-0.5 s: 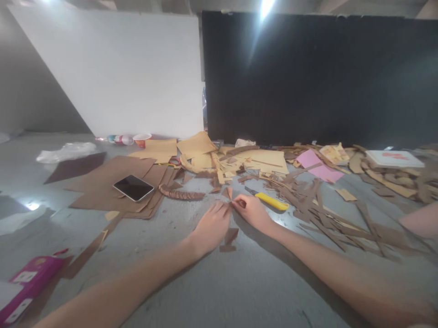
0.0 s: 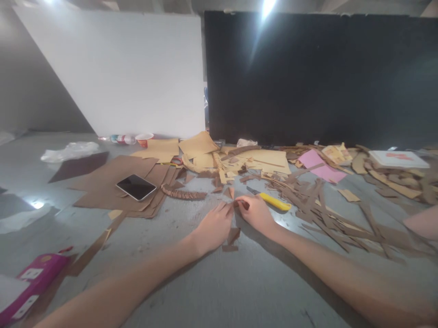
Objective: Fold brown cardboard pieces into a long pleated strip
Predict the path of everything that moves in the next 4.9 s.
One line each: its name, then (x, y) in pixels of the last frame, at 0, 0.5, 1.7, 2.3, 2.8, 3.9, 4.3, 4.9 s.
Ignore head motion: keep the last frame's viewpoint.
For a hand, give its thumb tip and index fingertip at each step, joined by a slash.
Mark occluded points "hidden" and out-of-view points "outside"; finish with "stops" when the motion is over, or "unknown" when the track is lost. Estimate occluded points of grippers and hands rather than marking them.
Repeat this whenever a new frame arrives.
left hand: (227, 222)/(235, 219) (229, 221)/(235, 217) (228, 221)/(236, 217) (228, 220)/(234, 216) (228, 220)/(235, 215) (223, 217)/(236, 209) (224, 215)/(236, 207) (223, 212)/(231, 213)
right hand: (241, 204)/(236, 204) (240, 204)/(235, 204) (242, 207)/(236, 206) (243, 207)/(237, 205) (241, 210)/(238, 212) (240, 214)/(239, 216) (240, 213)/(239, 216) (231, 213)/(231, 204)

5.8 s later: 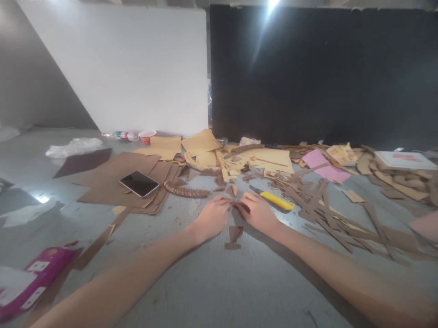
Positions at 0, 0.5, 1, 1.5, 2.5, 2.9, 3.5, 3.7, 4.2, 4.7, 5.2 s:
left hand: (226, 209)/(236, 209) (225, 210)/(235, 213) (221, 213)/(235, 212) (225, 214)/(238, 211) (227, 207)/(235, 205) (230, 206)/(232, 209) (224, 200)/(231, 201) (224, 201)/(231, 201) (231, 202)/(232, 208) (233, 205)/(233, 210) (235, 209)/(234, 213)
right hand: (238, 205)/(237, 208) (238, 204)/(240, 210) (239, 203)/(242, 208) (238, 203)/(243, 207) (238, 207)/(245, 220) (236, 206)/(237, 209) (232, 217)/(234, 215) (233, 214)/(235, 216) (235, 206)/(237, 205) (235, 206)/(240, 212) (235, 206)/(242, 214)

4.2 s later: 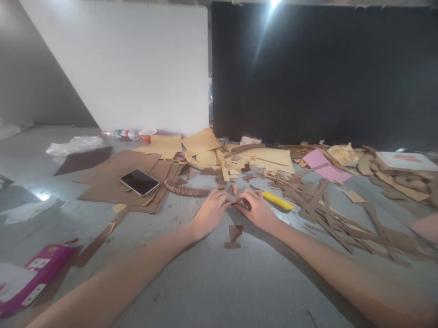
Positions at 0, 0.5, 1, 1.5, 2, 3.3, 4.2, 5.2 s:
left hand: (231, 202)/(232, 207) (233, 204)/(233, 209) (235, 208)/(234, 212) (235, 207)/(234, 211) (233, 205)/(234, 206) (227, 213)/(235, 213) stops
right hand: (235, 205)/(237, 205) (235, 205)/(240, 211) (235, 206)/(242, 213) (236, 205)/(241, 212) (237, 203)/(240, 210) (237, 198)/(243, 205) (239, 199)/(240, 204) (240, 206)/(249, 220)

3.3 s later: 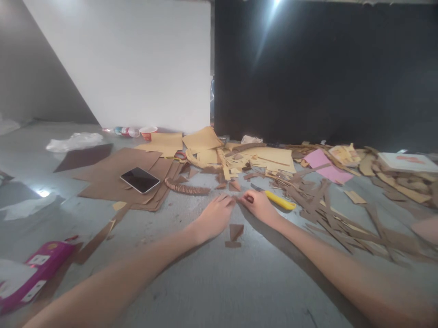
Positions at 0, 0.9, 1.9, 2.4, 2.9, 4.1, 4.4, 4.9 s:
right hand: (237, 197)/(244, 204) (240, 198)/(241, 203) (241, 205)/(250, 219) (242, 196)/(244, 209) (243, 196)/(242, 200) (239, 197)/(243, 204) (239, 197)/(243, 202) (238, 197)/(239, 200)

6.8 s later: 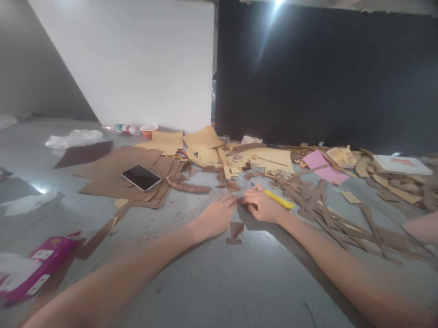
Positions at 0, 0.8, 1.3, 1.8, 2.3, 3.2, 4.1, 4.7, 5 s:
left hand: (228, 212)/(239, 205) (228, 211)/(237, 208) (228, 212)/(236, 210) (229, 211)/(240, 207) (228, 211)/(241, 207) (226, 211)/(235, 213) (224, 208)/(235, 211) (227, 199)/(233, 201) (235, 195)/(235, 207)
right hand: (250, 205)/(241, 209) (245, 202)/(241, 205) (243, 198)/(243, 207) (242, 198)/(244, 208) (242, 199)/(243, 208) (241, 198)/(235, 200) (238, 199)/(242, 204) stops

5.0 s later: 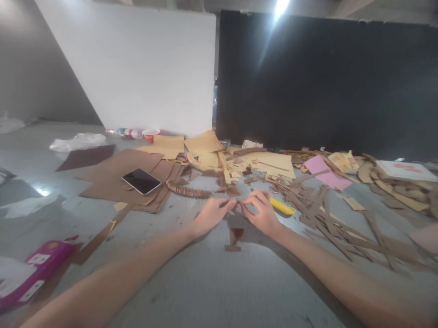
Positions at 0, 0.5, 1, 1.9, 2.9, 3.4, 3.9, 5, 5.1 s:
small brown cardboard piece: (234, 203) (234, 206) (235, 211) (235, 215) (235, 212) (235, 211) (234, 208) stops
left hand: (235, 200)/(235, 213) (236, 209)/(233, 219) (237, 215)/(231, 225) (238, 215)/(234, 225) (238, 212)/(236, 222) (237, 210)/(234, 221) (236, 206)/(231, 219) (233, 204)/(227, 213) (233, 204)/(228, 213)
right hand: (242, 204)/(242, 207) (240, 205)/(240, 207) (241, 207)/(239, 212) (239, 214)/(238, 217) (238, 210)/(238, 213) (236, 208)/(239, 214) (236, 208)/(239, 215) (239, 208)/(236, 205) (239, 209)/(236, 207)

